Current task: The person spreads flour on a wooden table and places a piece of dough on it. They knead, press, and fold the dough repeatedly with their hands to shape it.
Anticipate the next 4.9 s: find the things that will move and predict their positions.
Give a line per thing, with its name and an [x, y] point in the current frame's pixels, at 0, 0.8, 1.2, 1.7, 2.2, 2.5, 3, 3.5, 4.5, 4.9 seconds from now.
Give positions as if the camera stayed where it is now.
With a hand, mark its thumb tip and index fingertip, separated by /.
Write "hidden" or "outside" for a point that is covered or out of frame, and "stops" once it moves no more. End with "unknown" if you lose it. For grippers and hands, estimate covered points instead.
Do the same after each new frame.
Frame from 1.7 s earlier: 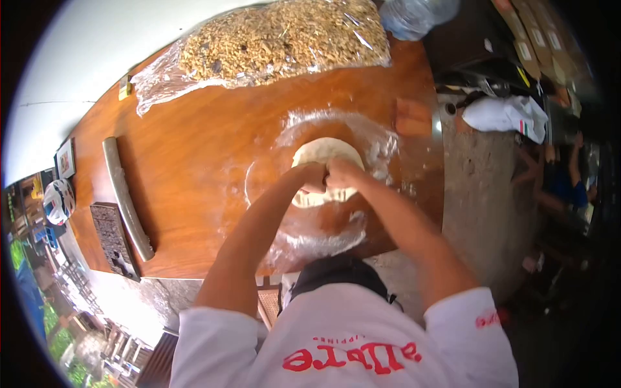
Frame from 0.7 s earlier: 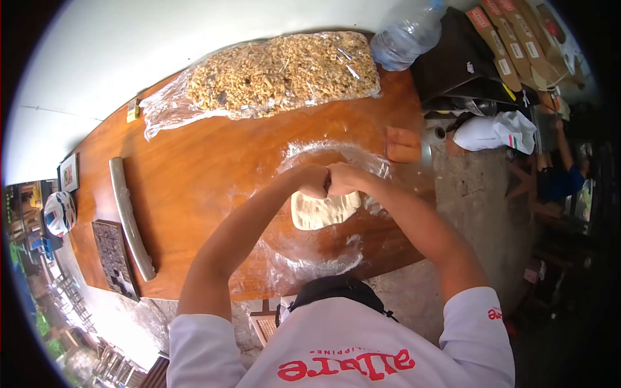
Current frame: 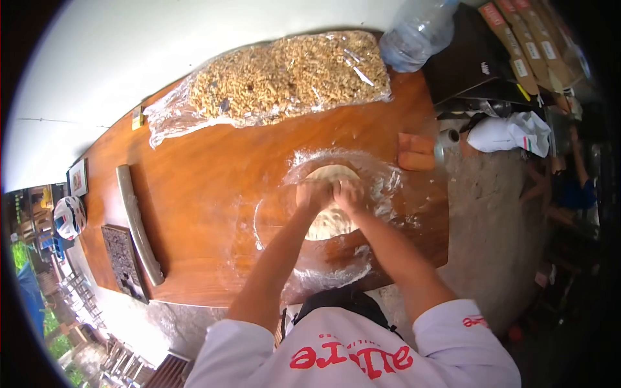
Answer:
pale lump of dough: [331, 202] [332, 202] [331, 205] [330, 201] [332, 203] [329, 208] [331, 205] [330, 212] [330, 215] [332, 207]
left hand: [332, 182]/[329, 185] [326, 216]/[327, 215] [328, 217]/[324, 215] [330, 208]/[318, 207] [324, 205]/[315, 208] [325, 223]/[313, 224] [327, 225]/[323, 227] [325, 228]/[317, 230] [327, 235]/[318, 238] [325, 253]/[318, 254]
right hand: [335, 179]/[338, 178] [331, 205]/[334, 207] [329, 204]/[334, 210] [321, 193]/[318, 200] [322, 196]/[326, 201] [341, 204]/[351, 203] [334, 215]/[338, 217] [342, 217]/[348, 223] [351, 224]/[358, 230] [330, 244]/[334, 244]

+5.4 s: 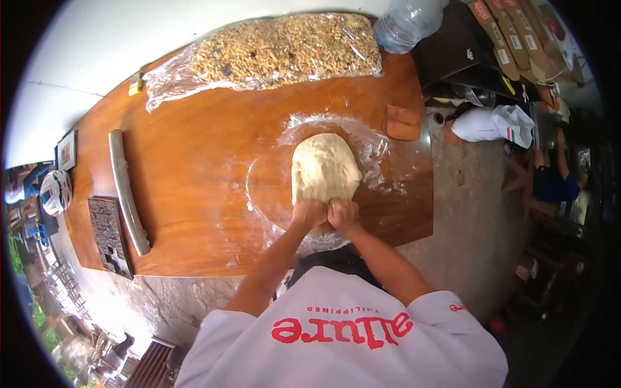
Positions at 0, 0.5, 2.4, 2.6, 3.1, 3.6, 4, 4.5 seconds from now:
left hand: [324, 207]/[318, 209] [311, 217]/[305, 215] [304, 175]/[307, 183] [291, 160]/[289, 174] [331, 200]/[322, 205] [296, 178]/[302, 189] [326, 175]/[324, 181] [323, 162]/[323, 167]
right hand: [329, 205]/[333, 207] [319, 205]/[323, 209] [371, 175]/[370, 185] [394, 163]/[396, 176] [330, 194]/[332, 196] [370, 181]/[370, 192] [329, 165]/[333, 173] [330, 158]/[331, 166]

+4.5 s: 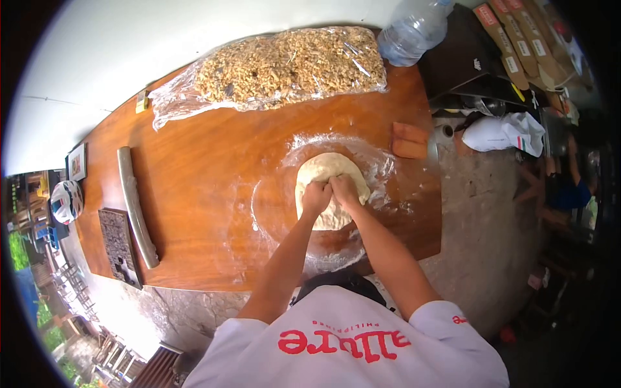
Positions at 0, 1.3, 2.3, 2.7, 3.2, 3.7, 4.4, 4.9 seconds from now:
pale lump of dough: [330, 191] [328, 194] [331, 190] [333, 175] [329, 185] [329, 185] [332, 190] [330, 191]
left hand: [327, 184]/[327, 189] [254, 169]/[256, 183] [307, 180]/[312, 189] [317, 134]/[314, 156] [325, 138]/[328, 153] [313, 172]/[313, 190] [317, 188]/[321, 200] [262, 243]/[267, 249]
right hand: [335, 179]/[335, 188] [395, 169]/[394, 184] [329, 179]/[328, 186] [346, 140]/[358, 150] [333, 140]/[337, 150] [357, 166]/[364, 176] [413, 186]/[417, 200] [370, 187]/[369, 194]

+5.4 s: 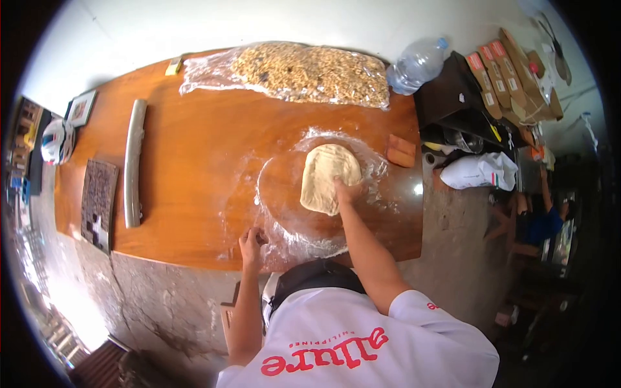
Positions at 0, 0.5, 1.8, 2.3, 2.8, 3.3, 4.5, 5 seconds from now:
pale lump of dough: [329, 178] [290, 192] [305, 249] [336, 153] [315, 182] [304, 176] [307, 170] [312, 185]
left hand: [256, 226]/[261, 231] [273, 190]/[284, 185] [278, 271]/[298, 258] [235, 232]/[243, 198] [226, 351]/[229, 349] [298, 176]/[297, 161] [294, 155]/[289, 139] [300, 207]/[300, 190]
right hand: [338, 178]/[362, 180] [289, 209]/[292, 199] [325, 257]/[316, 242] [432, 272]/[429, 254] [442, 299]/[440, 300] [320, 158]/[323, 146] [314, 147]/[314, 136] [333, 208]/[329, 197]

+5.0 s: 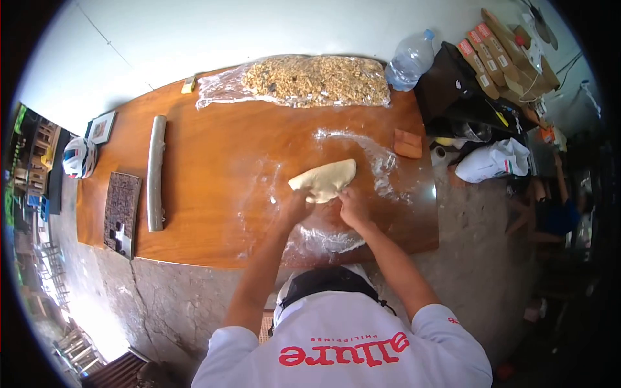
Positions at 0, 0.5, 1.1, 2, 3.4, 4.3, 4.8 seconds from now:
pale lump of dough: [323, 180] [323, 174] [324, 158] [336, 195] [334, 178] [330, 180] [340, 187]
left hand: [313, 200]/[311, 184] [315, 167]/[308, 154] [321, 155]/[310, 145] [309, 203]/[303, 200] [329, 137]/[321, 147] [356, 199]/[357, 195] [322, 189]/[309, 179]
right hand: [344, 199]/[340, 188] [321, 162]/[322, 147] [335, 128]/[336, 115] [333, 210]/[335, 190] [322, 163]/[322, 171] [325, 170]/[321, 162] [362, 172]/[367, 167]

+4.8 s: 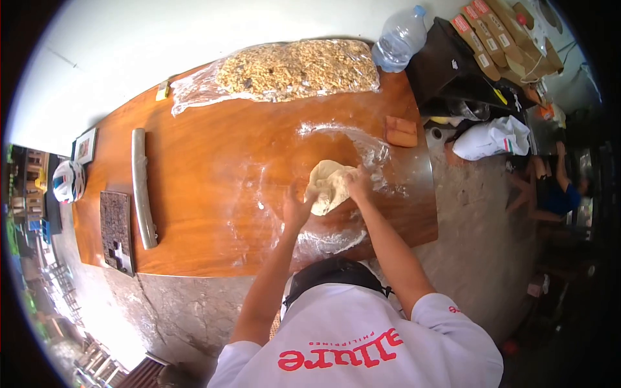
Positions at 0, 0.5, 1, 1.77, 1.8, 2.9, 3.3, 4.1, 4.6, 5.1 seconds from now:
pale lump of dough: [330, 186] [324, 182] [313, 191] [321, 192] [322, 193] [331, 188] stops
left hand: [310, 193]/[296, 183] [313, 185]/[301, 181] [329, 214]/[319, 192] [275, 233]/[275, 230] [276, 229]/[277, 227] [325, 185]/[323, 200] [332, 178]/[328, 189] [335, 175]/[328, 184] [344, 179]/[337, 186] [333, 171]/[332, 181]
right hand: [353, 169]/[358, 164] [320, 207]/[320, 185] [316, 177]/[315, 168] [309, 185]/[310, 170] [311, 192]/[312, 176] [341, 182]/[339, 190] [334, 175]/[333, 183] [326, 195]/[329, 199] [327, 204]/[326, 204] [329, 204]/[334, 207]

